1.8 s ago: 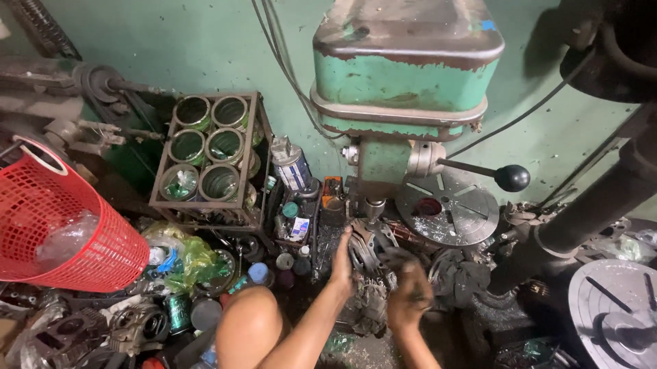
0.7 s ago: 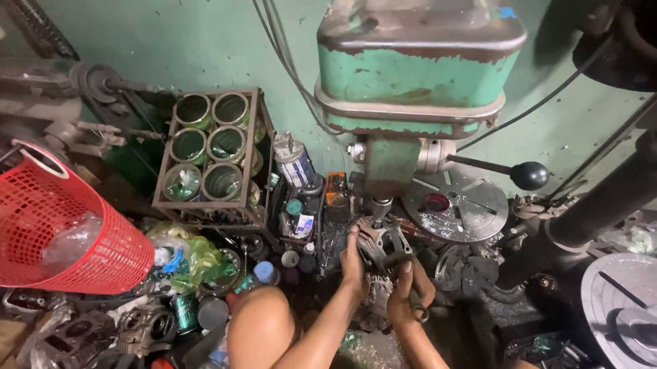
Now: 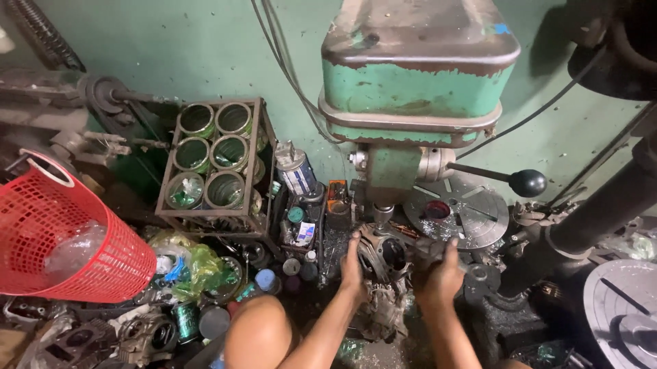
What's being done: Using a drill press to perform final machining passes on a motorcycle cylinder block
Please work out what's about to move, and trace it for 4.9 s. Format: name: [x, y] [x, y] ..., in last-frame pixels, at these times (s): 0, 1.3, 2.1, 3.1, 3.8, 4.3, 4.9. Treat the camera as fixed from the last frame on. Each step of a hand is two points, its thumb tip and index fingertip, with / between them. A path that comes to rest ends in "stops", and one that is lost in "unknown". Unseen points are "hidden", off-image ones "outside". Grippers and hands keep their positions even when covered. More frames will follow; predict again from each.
finned motorcycle cylinder block: [383, 256] [392, 286] [404, 263] [388, 257] [389, 258] [389, 257] [386, 253]
hammer with metal handle: [431, 277] [449, 275] [415, 324] [415, 324] [448, 302] [451, 304] [434, 225]
left hand: [359, 235]/[359, 246] [370, 255]/[377, 265] [384, 259]/[372, 269] [369, 233]/[351, 249] [370, 230]/[369, 241] [371, 232]/[356, 246] [364, 230]/[372, 245]
right hand: [455, 245]/[431, 245] [437, 251]/[433, 256] [410, 271]/[412, 288] [387, 281]/[384, 294] [467, 254]/[437, 272] [430, 294]/[408, 291] [455, 235]/[459, 230]

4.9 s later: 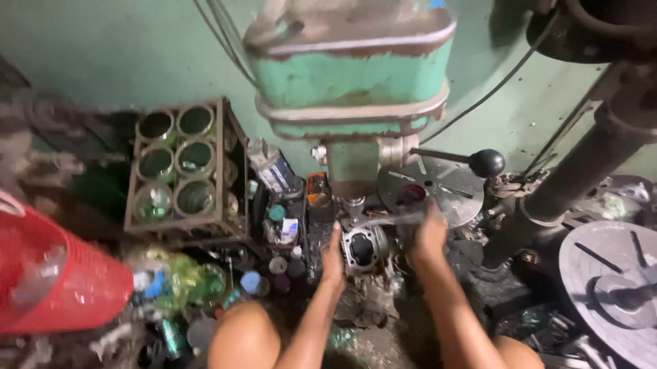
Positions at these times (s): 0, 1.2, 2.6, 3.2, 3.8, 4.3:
hammer with metal handle: [402, 218] [389, 266] hidden hidden hidden hidden
drill press feed handle with black ball knob: [445, 156] [445, 156] [445, 156] [445, 156] [436, 169] [442, 171]
left hand: [339, 227]/[350, 240] [343, 222]/[337, 237] [344, 232]/[350, 238] [308, 149]/[272, 125] [376, 204]/[368, 200] [386, 201]/[368, 196]
right hand: [428, 225]/[433, 219] [408, 256]/[411, 249] [398, 228]/[401, 242] [380, 250]/[382, 246] [380, 242]/[394, 243] [382, 241]/[384, 236]

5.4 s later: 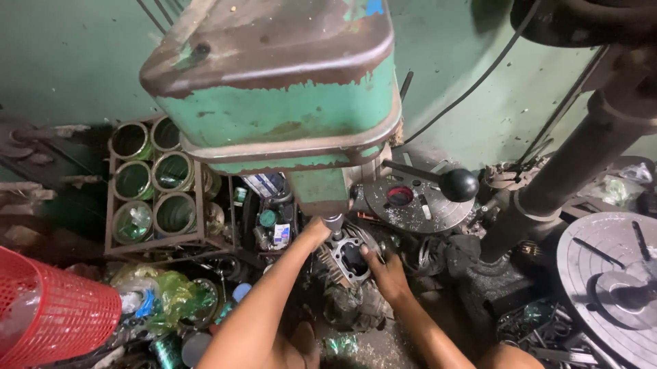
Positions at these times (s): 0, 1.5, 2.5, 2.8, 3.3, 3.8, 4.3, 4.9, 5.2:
drill press feed handle with black ball knob: [416, 173] [399, 177] stops
left hand: [350, 209]/[340, 206] [349, 223]/[340, 204] [347, 217]/[344, 195] [324, 197]/[328, 186] [340, 211]/[337, 189] [344, 214]/[339, 194] [348, 212]/[343, 195] [356, 206]/[336, 201] [357, 208]/[337, 204]
right hand: [363, 248]/[370, 255] [363, 244]/[369, 267] [358, 246]/[364, 263] [362, 249]/[361, 258] [357, 243]/[366, 265] [360, 251]/[365, 270] [362, 245]/[370, 263] [367, 249]/[374, 264] [363, 245]/[367, 262]

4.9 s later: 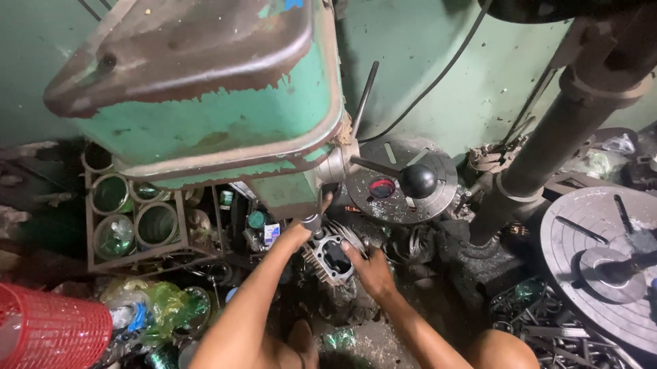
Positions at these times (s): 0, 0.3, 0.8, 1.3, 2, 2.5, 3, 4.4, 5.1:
drill press feed handle with black ball knob: [378, 168] [379, 166] [372, 168] [381, 166] [378, 167] [376, 170] [364, 170] stops
left hand: [335, 202]/[317, 198] [337, 205]/[319, 201] [336, 200]/[317, 192] [328, 218]/[324, 193] [332, 199]/[314, 187] [331, 194]/[315, 187] [325, 200]/[317, 182] [328, 206]/[322, 185] [339, 200]/[319, 193]
right hand: [349, 246]/[359, 260] [343, 243]/[352, 259] [341, 244]/[359, 253] [341, 245]/[352, 257] [339, 244]/[351, 258] [341, 246]/[354, 245] [339, 247]/[356, 258] stops

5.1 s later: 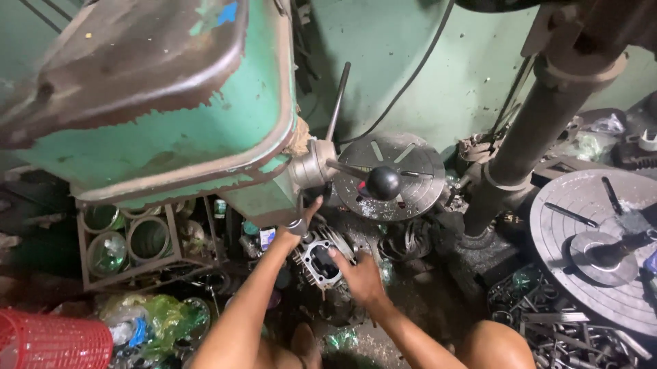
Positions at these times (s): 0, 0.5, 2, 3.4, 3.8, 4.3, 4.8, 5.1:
left hand: [325, 201]/[307, 195] [322, 198]/[307, 193] [348, 198]/[348, 184] [314, 212]/[312, 204] [320, 207]/[309, 198] [327, 202]/[316, 191] [319, 201]/[301, 196] [325, 198]/[309, 197]

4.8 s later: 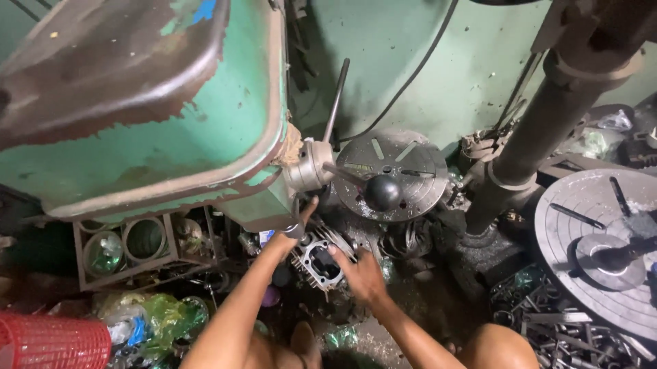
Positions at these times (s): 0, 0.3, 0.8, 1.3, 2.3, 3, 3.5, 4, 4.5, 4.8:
left hand: [318, 201]/[300, 194] [324, 197]/[307, 195] [329, 205]/[307, 207] [326, 205]/[307, 201] [318, 204]/[302, 197] [322, 198]/[304, 197] [319, 213]/[309, 196] [326, 199]/[304, 195] [344, 202]/[346, 187] [366, 203]/[378, 180]
right hand: [330, 246]/[356, 248] [331, 246]/[349, 256] [327, 247]/[349, 257] [324, 247]/[344, 256] [325, 247]/[341, 264] [327, 247]/[345, 258] [330, 247]/[348, 255] [327, 249]/[346, 259] [330, 246]/[359, 245] [331, 247]/[358, 247]

